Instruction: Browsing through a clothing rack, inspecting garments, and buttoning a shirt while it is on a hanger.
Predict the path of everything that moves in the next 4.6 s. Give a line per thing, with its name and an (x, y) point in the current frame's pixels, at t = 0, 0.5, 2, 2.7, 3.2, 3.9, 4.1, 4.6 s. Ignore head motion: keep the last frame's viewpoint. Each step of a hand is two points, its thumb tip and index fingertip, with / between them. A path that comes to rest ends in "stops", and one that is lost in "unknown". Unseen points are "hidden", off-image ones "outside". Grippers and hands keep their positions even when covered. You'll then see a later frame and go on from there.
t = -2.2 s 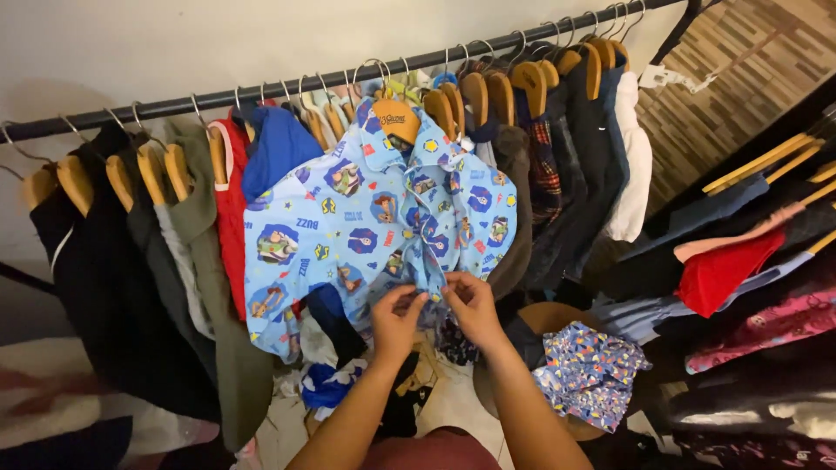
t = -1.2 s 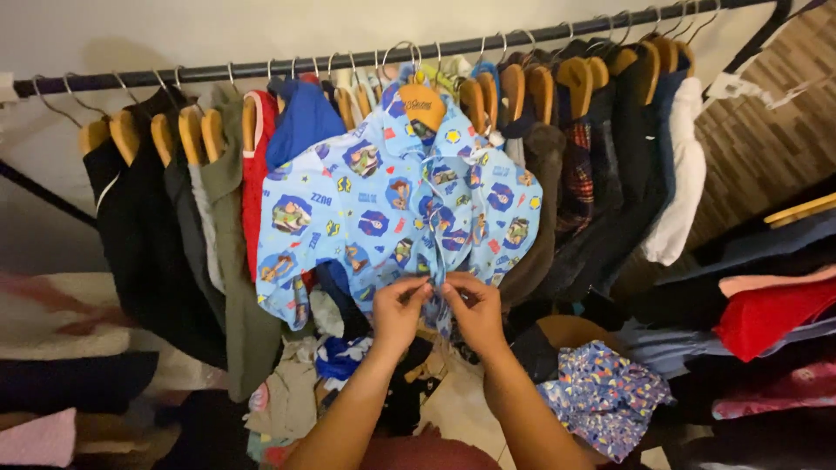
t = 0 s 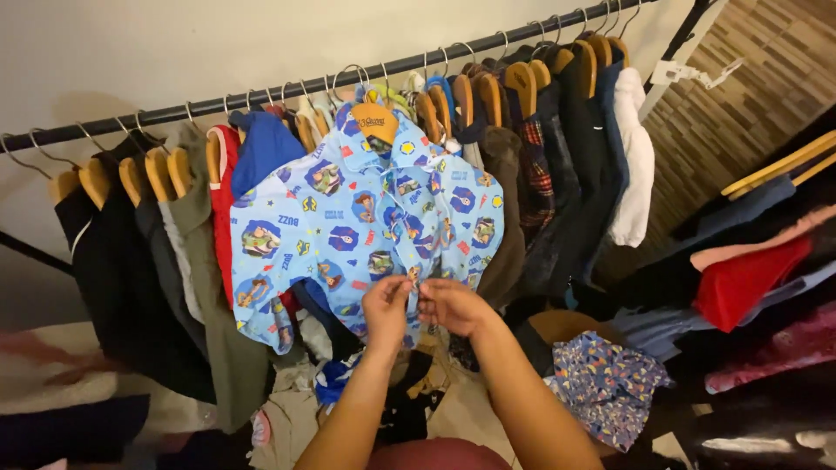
light blue cartoon-print shirt on a wooden hanger: (372, 222) (376, 228) (511, 352) (596, 416) (712, 439) (720, 299) (779, 285) (805, 242)
left hand: (407, 283)/(408, 279) (327, 194)/(290, 160) (490, 301)/(490, 291) (573, 343)/(600, 312) (664, 338)/(673, 323) (561, 269)/(553, 224) (553, 256)/(532, 215) (578, 245)/(556, 206)
right hand: (418, 288)/(421, 288) (429, 187)/(450, 147) (586, 287)/(565, 290) (657, 466)/outside (787, 456)/(778, 458) (780, 262)/(804, 284) outside outside

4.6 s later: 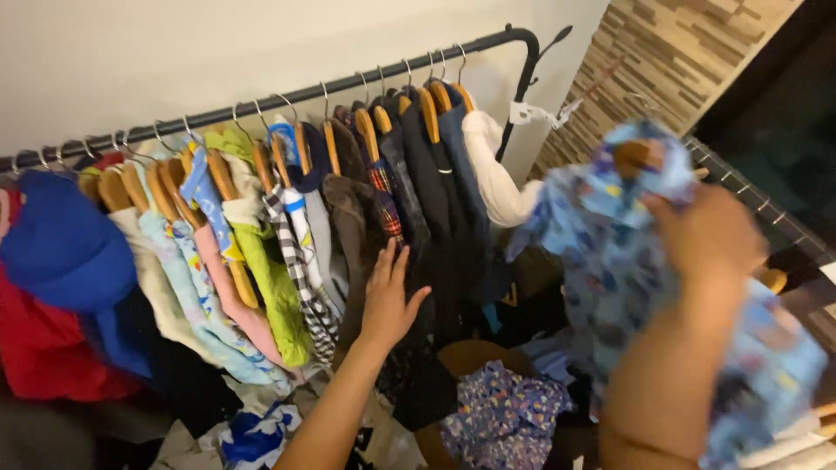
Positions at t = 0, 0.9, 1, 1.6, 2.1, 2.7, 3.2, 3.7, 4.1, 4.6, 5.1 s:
light blue cartoon-print shirt on a wooden hanger: (627, 274) (495, 166) (487, 197) stops
left hand: (428, 287)/(406, 247) (375, 290)/(364, 267) (347, 288)/(332, 268) (257, 306)/(222, 279) (238, 330)/(214, 302) (246, 328)/(218, 299) (244, 330)/(217, 300) (246, 331)/(218, 300) (245, 331)/(217, 299) (261, 333)/(222, 301) (295, 336)/(262, 303)
right hand: (645, 197)/(677, 209) (486, 127)/(521, 100) (468, 157)/(488, 136) (347, 294)/(367, 259) (309, 299)/(315, 270) (319, 299)/(311, 272) (319, 299)/(310, 274) (317, 300)/(310, 274) (319, 300)/(311, 274) (317, 307)/(310, 280) (339, 322)/(333, 290)

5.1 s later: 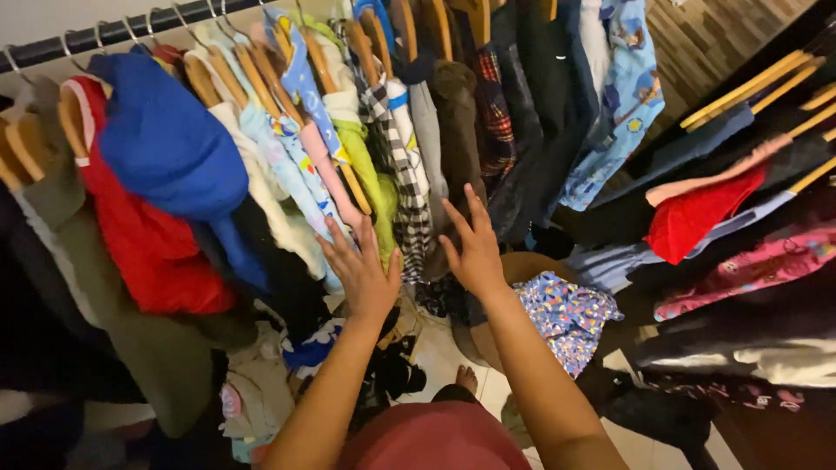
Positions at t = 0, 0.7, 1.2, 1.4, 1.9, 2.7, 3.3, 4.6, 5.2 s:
blue shorts with multicolored leaf print: (567, 317) (567, 317) (567, 317) (567, 317) (567, 317) (555, 312) (558, 333) (626, 274) (621, 278)
wooden hanger: hidden hidden hidden hidden hidden hidden (413, 304) (582, 135) (603, 114)
left hand: (395, 248)/(366, 214) (390, 271)/(361, 241) (386, 274)/(362, 241) (388, 278)/(367, 247) (426, 313)/(413, 293) (440, 303)/(437, 303) (422, 327)/(415, 318) (544, 200)/(553, 181) (590, 190)/(586, 161)
right hand: (443, 232)/(440, 199) (446, 245)/(439, 213) (451, 254)/(444, 223) (465, 267)/(462, 241) (512, 314)/(521, 303) (509, 318)/(529, 303) (514, 326)/(538, 319) (752, 278)/(738, 268) (644, 278)/(716, 164)

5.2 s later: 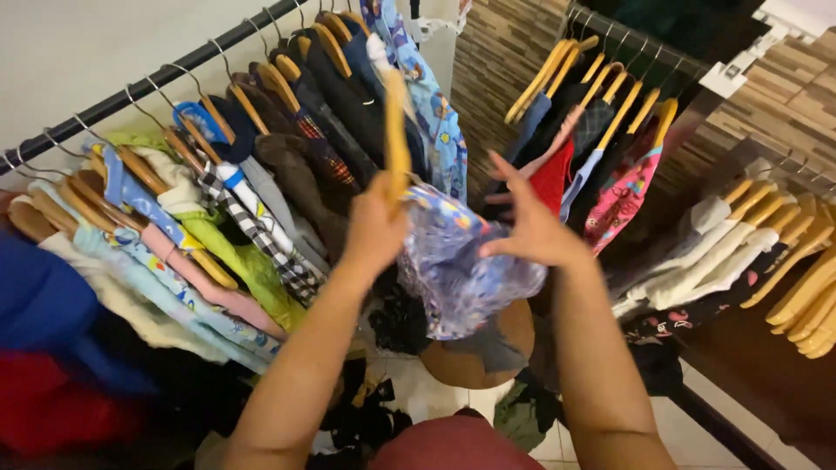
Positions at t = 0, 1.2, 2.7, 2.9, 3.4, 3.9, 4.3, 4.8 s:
blue shorts with multicolored leaf print: (457, 268) (404, 299) (391, 278) (405, 274) (409, 283) (394, 298) (394, 289) (383, 295)
wooden hanger: (396, 144) (495, 224) (472, 237) (476, 224) (455, 228) (445, 224) (395, 200) (401, 215)
left hand: (411, 204)/(402, 182) (313, 253)/(370, 258) (356, 225)/(362, 218) (357, 234)/(353, 203) (386, 246)/(389, 222) (398, 242)/(374, 243) (350, 228)/(335, 224) (353, 236)/(341, 230)
right hand: (474, 261)/(495, 155) (474, 252)/(484, 244) (482, 254)/(466, 239) (474, 242)/(472, 230) (458, 241)/(455, 232) (457, 245)/(450, 213) (499, 240)/(494, 221) (481, 217)/(487, 223)

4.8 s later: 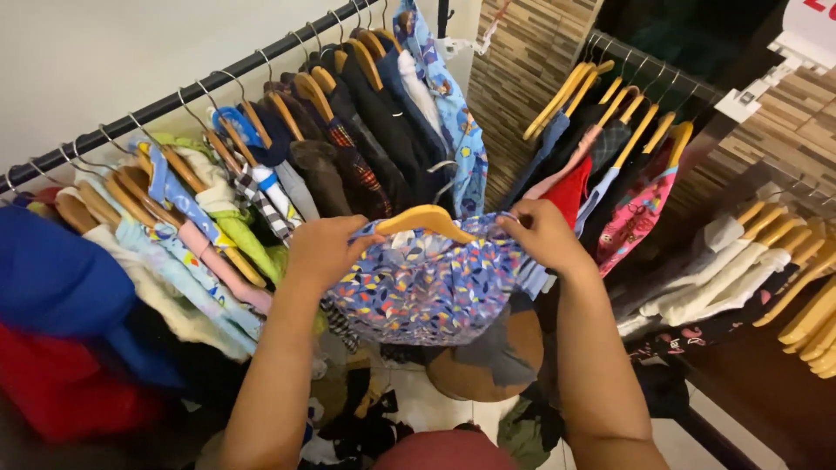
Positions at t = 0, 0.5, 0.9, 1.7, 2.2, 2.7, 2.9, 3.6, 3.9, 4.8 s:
blue shorts with multicolored leaf print: (428, 281) (403, 267) (399, 264) (413, 240) (471, 259) (465, 277) (480, 282) stops
wooden hanger: (425, 218) (437, 196) (430, 216) (416, 225) (310, 172) (413, 242) (413, 260) (406, 247) (425, 189) (431, 122)
dark denim shorts: (420, 336) (420, 336) (420, 336) (420, 336) (420, 336) (420, 336) (427, 321) (452, 268) (469, 242) (435, 244)
left hand: (378, 236)/(366, 230) (368, 238)/(366, 226) (379, 249)/(381, 238) (370, 243)/(376, 237) (334, 231)/(348, 232) (402, 286)/(413, 286) (399, 304)/(406, 308) (405, 290)/(404, 295) (441, 252)/(428, 251) (448, 210)/(428, 214)
right hand: (500, 224)/(505, 230) (474, 228)/(477, 207) (464, 243)/(468, 223) (488, 255)/(489, 254) (523, 258)/(525, 261) (481, 296)/(490, 282) (442, 358)/(443, 352) (461, 297)/(477, 279) (487, 270)/(503, 242) (468, 246)/(482, 231)

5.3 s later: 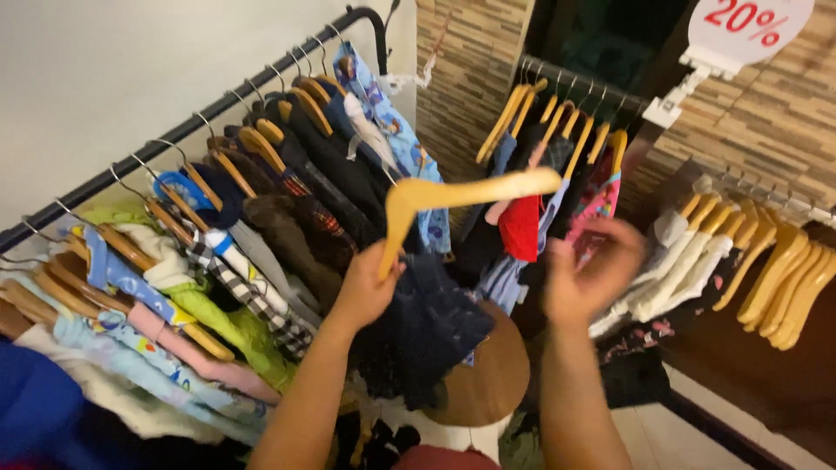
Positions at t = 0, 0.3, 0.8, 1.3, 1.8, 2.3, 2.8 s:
wooden hanger: (408, 197) (476, 240) (478, 266) (534, 245) (525, 252) (470, 254) (415, 216)
dark denim shorts: (428, 320) (409, 323) (417, 302) (404, 318) (410, 298) (430, 313) (406, 300)
left hand: (402, 265)/(393, 271) (422, 280)/(423, 268) (398, 249)/(415, 240) (418, 275)/(418, 257) (421, 257)/(420, 241) (443, 271)/(435, 260) (396, 240)/(400, 233)
right hand: (548, 236)/(595, 225) (458, 260)/(475, 240) (455, 273)/(474, 265) (518, 258)/(539, 242) (509, 254)/(527, 248) (461, 266)/(483, 239) (456, 298)/(459, 271)

